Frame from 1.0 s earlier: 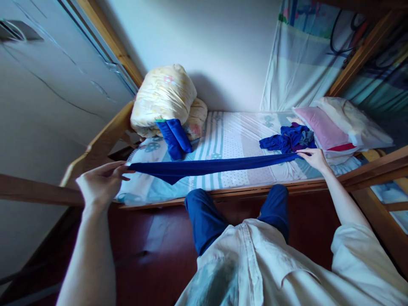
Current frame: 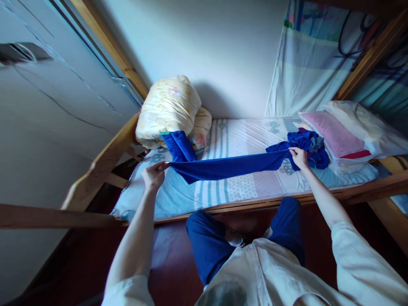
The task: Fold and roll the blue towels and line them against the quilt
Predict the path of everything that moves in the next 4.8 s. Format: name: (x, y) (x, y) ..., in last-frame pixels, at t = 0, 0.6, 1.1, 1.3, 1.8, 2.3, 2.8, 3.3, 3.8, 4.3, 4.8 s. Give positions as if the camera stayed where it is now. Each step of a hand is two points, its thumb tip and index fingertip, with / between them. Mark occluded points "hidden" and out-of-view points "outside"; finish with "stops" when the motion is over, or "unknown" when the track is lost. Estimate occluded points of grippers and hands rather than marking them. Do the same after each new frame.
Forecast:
blue towel: (231, 167) (231, 173) (232, 176) (233, 180) (234, 181) (229, 182) (228, 184) (229, 184) (227, 185) (227, 183) (228, 181)
left hand: (165, 163)/(166, 163) (186, 192)/(187, 192) (185, 203)/(190, 201) (182, 206)/(188, 206) (203, 192)/(205, 187) (223, 192)/(221, 185) stops
right hand: (290, 149)/(287, 148) (278, 175)/(275, 175) (281, 184)/(277, 186) (283, 190)/(280, 191) (281, 190)/(279, 191) (224, 187)/(222, 181) (232, 183)/(228, 178) (256, 178)/(255, 173) (270, 175)/(270, 170) (267, 175)/(269, 170) (228, 185)/(230, 178)

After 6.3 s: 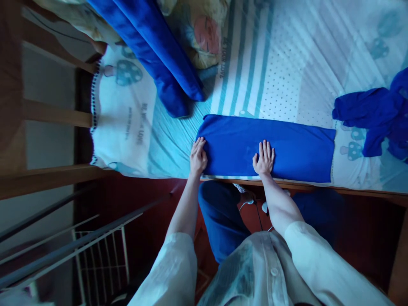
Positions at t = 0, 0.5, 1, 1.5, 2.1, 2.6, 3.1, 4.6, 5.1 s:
blue towel: (265, 148) (265, 149) (266, 148) (265, 149) (260, 148) (255, 148) stops
left hand: (203, 149)/(207, 139) (201, 119)/(202, 112) (212, 112)/(212, 107) (217, 124)/(207, 110) (250, 150)/(248, 136) (251, 150)/(248, 136) (250, 150)/(247, 137) (251, 149)/(247, 136) (263, 171)/(260, 157)
right hand: (256, 154)/(259, 141) (256, 155)/(259, 142) (256, 155)/(259, 142) (256, 155)/(259, 142) (256, 155)/(258, 142) (255, 153)/(258, 141) (300, 138)/(305, 127) (319, 161)/(323, 151) (259, 132)/(258, 121)

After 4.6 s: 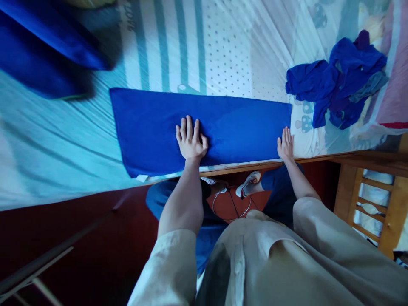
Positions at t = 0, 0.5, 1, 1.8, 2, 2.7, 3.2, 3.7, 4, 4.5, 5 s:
blue towel: (207, 132) (209, 130) (205, 130) (207, 133) (223, 140) (258, 210) (286, 262) (306, 271) (309, 287) (270, 208) (274, 120)
left hand: (205, 134)/(198, 119) (225, 156)/(220, 142) (236, 172)/(233, 165) (225, 163)/(227, 168) (226, 174)/(227, 178) (129, 295)/(155, 226) unknown
right hand: (279, 137)/(282, 127) (212, 112)/(208, 98) (215, 94)/(213, 90) (215, 91)/(214, 87) (221, 87)/(217, 85) (360, 168)/(345, 119) outside outside outside/(393, 203) (359, 175)/(346, 149) (327, 138)/(320, 128)

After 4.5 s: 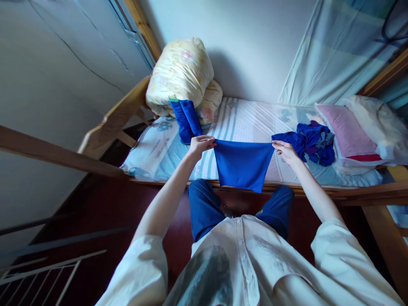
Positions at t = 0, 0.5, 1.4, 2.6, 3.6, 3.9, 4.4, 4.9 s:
blue towel: (243, 165) (243, 135) (241, 162) (240, 162) (238, 163) stops
left hand: (217, 136)/(212, 138) (218, 134)/(216, 134) (220, 182)/(222, 181) (227, 153)/(226, 154) (224, 146)/(224, 147) (224, 144)/(223, 144) (238, 151)/(234, 145) (238, 158)/(234, 152)
right hand: (270, 144)/(271, 142) (267, 141)/(268, 142) (258, 183)/(257, 182) (255, 160)/(254, 160) unknown

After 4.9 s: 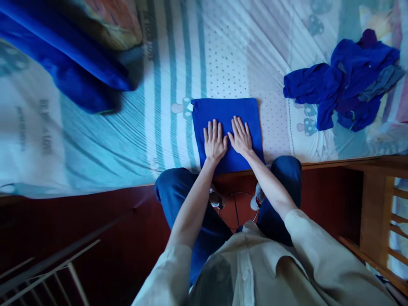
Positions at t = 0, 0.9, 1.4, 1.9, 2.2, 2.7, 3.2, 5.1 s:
blue towel: (228, 134) (228, 133) (229, 135) (232, 137) (233, 138) (234, 140) (233, 143) (230, 136)
left hand: (228, 133)/(220, 120) (214, 150)/(204, 138) (213, 152)/(203, 140) (207, 168)/(202, 159) (205, 167)/(203, 165) (207, 166)/(204, 169) unknown
right hand: (230, 130)/(233, 114) (249, 144)/(254, 131) (248, 144)/(254, 131) (261, 156)/(263, 147) (266, 158)/(267, 156) (263, 162)/(265, 161) (263, 166)/(262, 165) (260, 151)/(259, 150)

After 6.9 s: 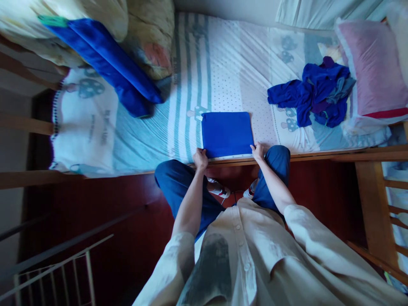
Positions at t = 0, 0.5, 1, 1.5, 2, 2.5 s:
left hand: (204, 149)/(204, 150) (206, 151)/(204, 146) (214, 158)/(214, 147) (211, 156)/(217, 149) (210, 161)/(214, 156) (208, 152)/(207, 149)
right hand: (250, 145)/(251, 145) (251, 144)/(251, 140) (246, 153)/(242, 145) (250, 150)/(243, 146) (251, 155)/(246, 152) (250, 147)/(249, 143)

